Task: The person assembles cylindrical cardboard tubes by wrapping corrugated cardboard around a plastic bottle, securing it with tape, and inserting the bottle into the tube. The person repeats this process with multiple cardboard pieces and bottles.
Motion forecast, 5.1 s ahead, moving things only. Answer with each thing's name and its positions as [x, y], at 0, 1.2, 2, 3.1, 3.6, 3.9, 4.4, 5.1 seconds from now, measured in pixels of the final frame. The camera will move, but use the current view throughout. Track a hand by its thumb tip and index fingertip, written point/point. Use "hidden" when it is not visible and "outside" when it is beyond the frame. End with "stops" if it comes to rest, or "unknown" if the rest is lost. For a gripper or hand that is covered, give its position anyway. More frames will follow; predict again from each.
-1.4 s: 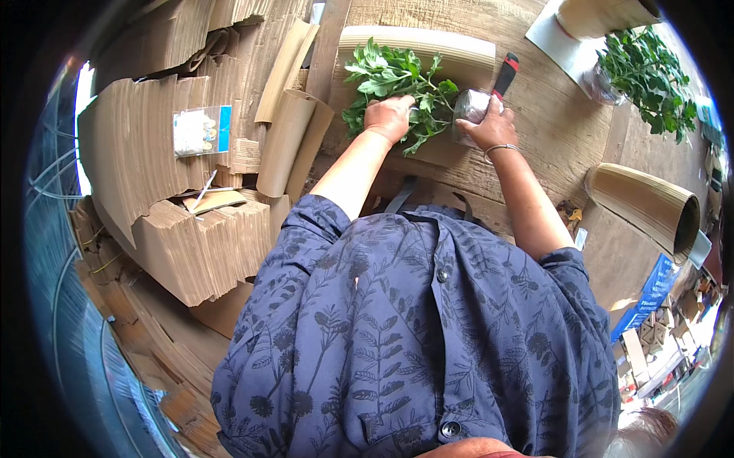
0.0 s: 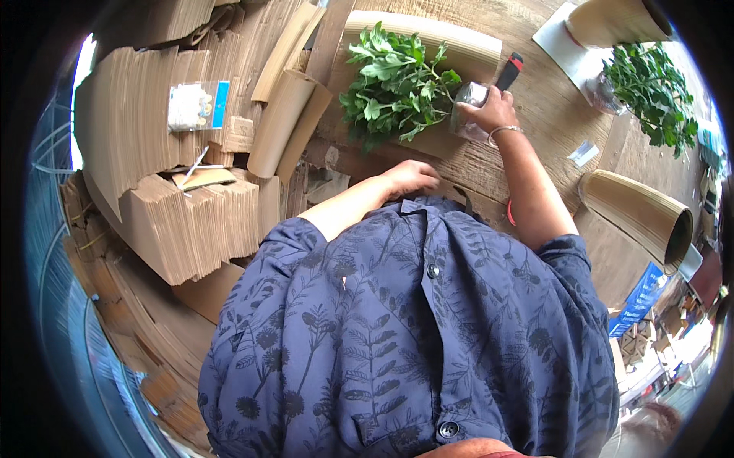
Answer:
leafy plant in plastic-wrapped pot: [471, 112] [484, 139] [484, 141] [481, 155] [479, 140] [481, 125] [475, 130] [474, 144]
corrugated cardboard wrapping sheet: [422, 74] [438, 100] [434, 102] [416, 99] [422, 61] [417, 69] [414, 61] [416, 61]
left hand: [437, 184]/[440, 181] [419, 146]/[422, 140] [445, 151]/[446, 143] [457, 142]/[467, 143] [447, 79]/[452, 58] [453, 83]/[460, 68] [448, 93]/[463, 95] [447, 107]/[468, 123]
right hand: [458, 109]/[490, 87] [474, 136]/[497, 116] [476, 142]/[500, 113] [457, 171]/[455, 152] [464, 163]/[462, 129] [469, 149]/[464, 106] [470, 156]/[476, 103] [472, 171]/[471, 123]

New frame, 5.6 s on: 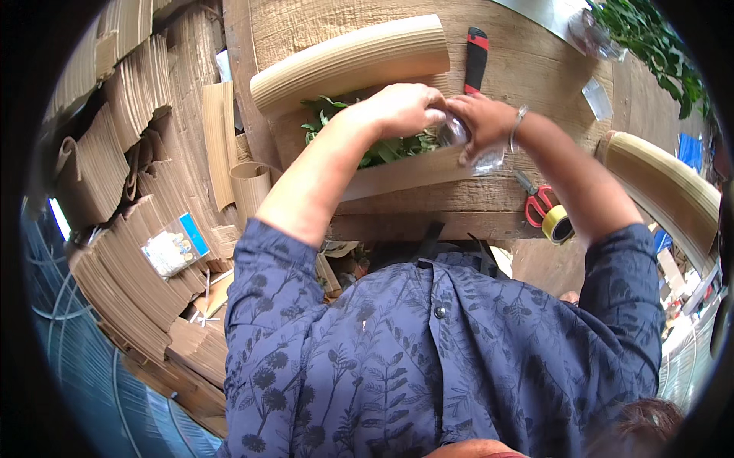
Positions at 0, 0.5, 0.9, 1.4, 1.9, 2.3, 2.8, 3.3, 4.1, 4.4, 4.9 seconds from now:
leafy plant in plastic-wrapped pot: [468, 140] [472, 122] [465, 109] [464, 95] [469, 103] [469, 105] [466, 103] [467, 109] [465, 103] [470, 88] [477, 87]
corrugated cardboard wrapping sheet: [360, 110] [361, 107] [350, 103] [339, 88] [341, 88] [344, 89] [350, 82] [359, 77] [358, 76] [340, 89] [350, 95]
red and black utility knife: [475, 63] [475, 63] [475, 63] [475, 63] [473, 52] [490, 83] [537, 84] stops
left hand: [442, 122]/[442, 108] [449, 129]/[452, 98] [411, 76]/[402, 56] [387, 57]/[391, 54] [436, 147]/[431, 73] [436, 149]/[435, 77] [434, 140]/[438, 72] [425, 71]/[403, 66] [424, 69]/[408, 69] [428, 72]/[411, 74] [371, 82]/[352, 104]
right hand: [464, 161]/[440, 108] [462, 138]/[473, 82] [457, 140]/[440, 115] [453, 140]/[432, 77] [481, 74]/[464, 49] [497, 79]/[483, 74] [468, 134]/[450, 73] [466, 114]/[454, 70] [472, 121]/[453, 71] [457, 122]/[429, 80] [462, 133]/[435, 80]

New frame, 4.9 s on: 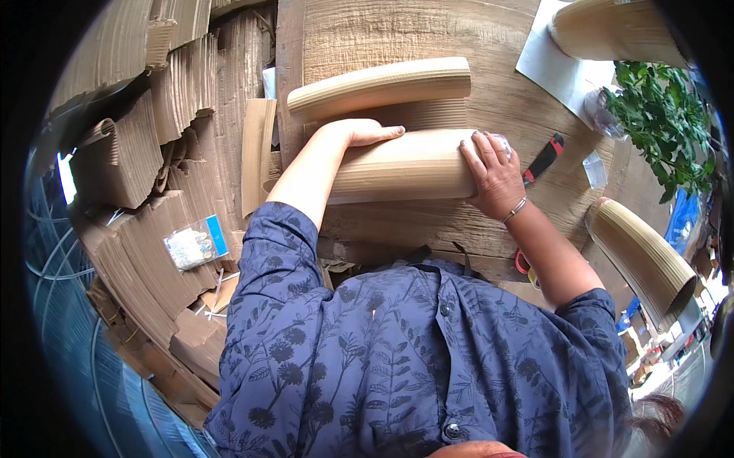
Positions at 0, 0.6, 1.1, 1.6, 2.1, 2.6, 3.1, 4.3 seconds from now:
leafy plant in plastic-wrapped pot: [495, 153] [496, 148] [487, 135] [479, 152] [480, 158] hidden hidden hidden
corrugated cardboard wrapping sheet: [392, 147] [388, 126] [388, 117] [388, 130] [389, 144] [389, 144] [423, 131] [395, 159]
left hand: [408, 133]/[384, 144] [457, 165]/[452, 108] [448, 166]/[445, 109] [443, 185]/[445, 118] [456, 192]/[459, 124] [472, 191]/[465, 127] [512, 146]/[503, 116] [404, 142]/[394, 154]
right hand: [475, 191]/[462, 145] [473, 162]/[467, 101] [475, 161]/[491, 123] [483, 183]/[485, 124] [485, 185]/[477, 135] [483, 187]/[476, 120] [504, 179]/[497, 116] [484, 191]/[467, 132]

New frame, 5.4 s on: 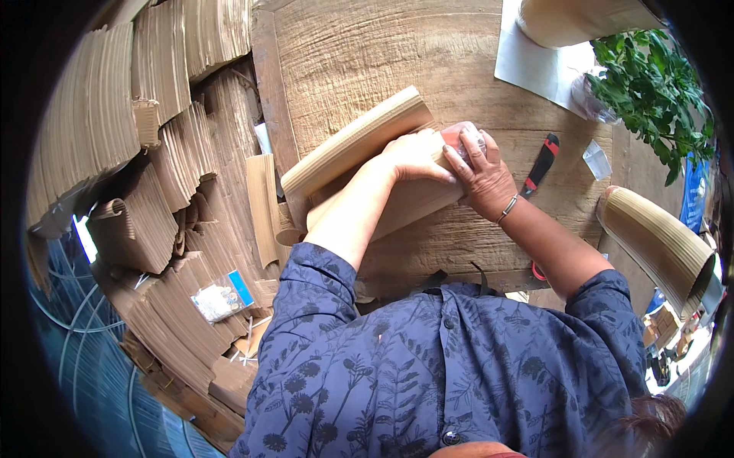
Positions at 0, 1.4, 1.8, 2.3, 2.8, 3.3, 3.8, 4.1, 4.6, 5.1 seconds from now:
leafy plant in plastic-wrapped pot: [464, 144] [465, 156] [485, 206] [474, 178] [468, 163] [470, 155] [459, 130] [458, 133] [460, 136] [458, 139]
corrugated cardboard wrapping sheet: [381, 174] [391, 180] [404, 227] [393, 214] [394, 201] [387, 180] [385, 175] [388, 172] [385, 182] [387, 186]
left hand: [452, 185]/[441, 151] [437, 189]/[441, 143] [459, 240]/[456, 188] [457, 231]/[441, 167] [446, 204]/[442, 149] [439, 183]/[430, 130] [427, 135]/[412, 97] [396, 107]/[385, 87] [407, 131]/[408, 122] [420, 131]/[415, 128]
right hand: [463, 190]/[443, 147] [468, 172]/[469, 146] [480, 245]/[476, 203] [473, 225]/[451, 165] [478, 194]/[450, 164] [459, 179]/[436, 119] [463, 185]/[433, 124] [466, 188]/[435, 131] [469, 187]/[437, 134] [471, 176]/[436, 137]

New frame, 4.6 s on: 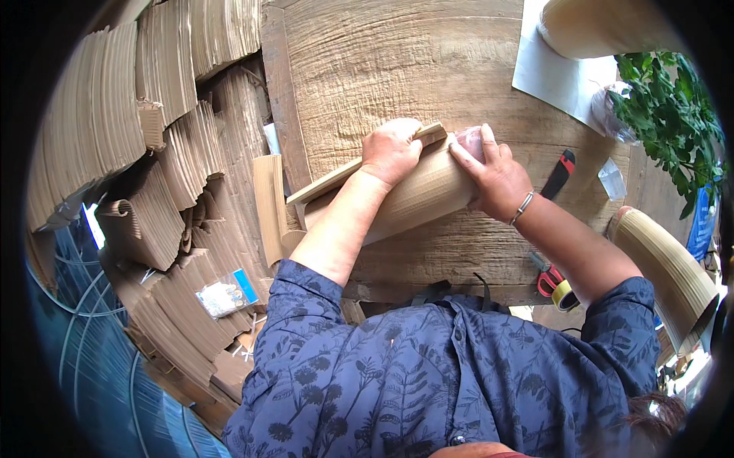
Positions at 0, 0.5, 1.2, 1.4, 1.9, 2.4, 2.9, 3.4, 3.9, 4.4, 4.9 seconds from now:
leafy plant in plastic-wrapped pot: [474, 149] [471, 153] [461, 150] [457, 144] [457, 154] [458, 150] [453, 134] [466, 142] hidden hidden hidden
corrugated cardboard wrapping sheet: [393, 192] [395, 198] [391, 202] [388, 206] [386, 195] [381, 187] [373, 173] [373, 176] [404, 195] [449, 176] [429, 185]
left hand: [419, 141]/[420, 131] [432, 143]/[427, 139] [402, 140]/[400, 127] [413, 153]/[413, 141] [408, 149]/[414, 129] [421, 161]/[418, 134] [427, 165]/[410, 109] [445, 174]/[436, 120] [498, 195]/[490, 168] [525, 178]/[517, 149] [518, 188]/[509, 166]
right hand: [479, 203]/[449, 147] [482, 191]/[449, 150] [474, 188]/[441, 155] [474, 190]/[439, 144] [464, 189]/[443, 118] [458, 181]/[435, 114] [434, 129]/[437, 80] [479, 128]/[464, 129] [512, 211]/[492, 147] [542, 191]/[517, 146] [518, 194]/[492, 153]

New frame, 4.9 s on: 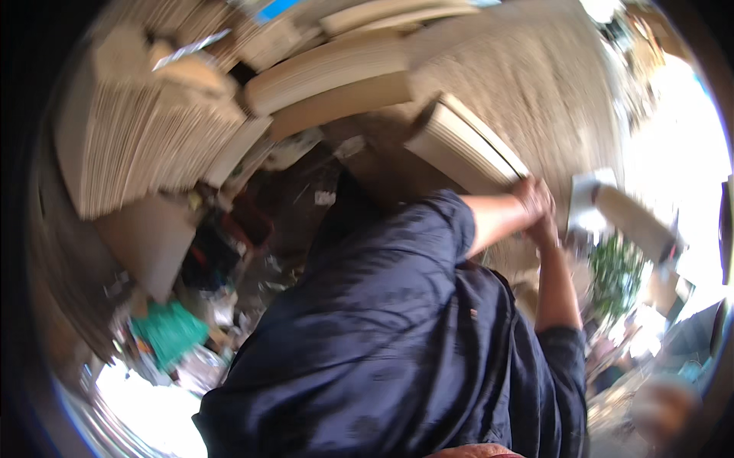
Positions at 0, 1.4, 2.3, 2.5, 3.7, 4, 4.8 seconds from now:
corrugated cardboard wrapping sheet: [473, 148] [475, 168] [498, 192] [502, 199] [469, 171] [468, 168] [463, 168]
left hand: [527, 216]/[534, 201] [482, 157]/[486, 141] [440, 174]/[449, 165] [447, 190]/[452, 169] [410, 125]/[417, 116] [421, 117]/[415, 107] [496, 211]/[517, 162]
right hand: [512, 217]/[530, 186] [505, 218]/[536, 178] [535, 237]/[562, 204] [537, 235]/[562, 204] [515, 228]/[539, 185] [512, 228]/[538, 186] [501, 218]/[526, 176]

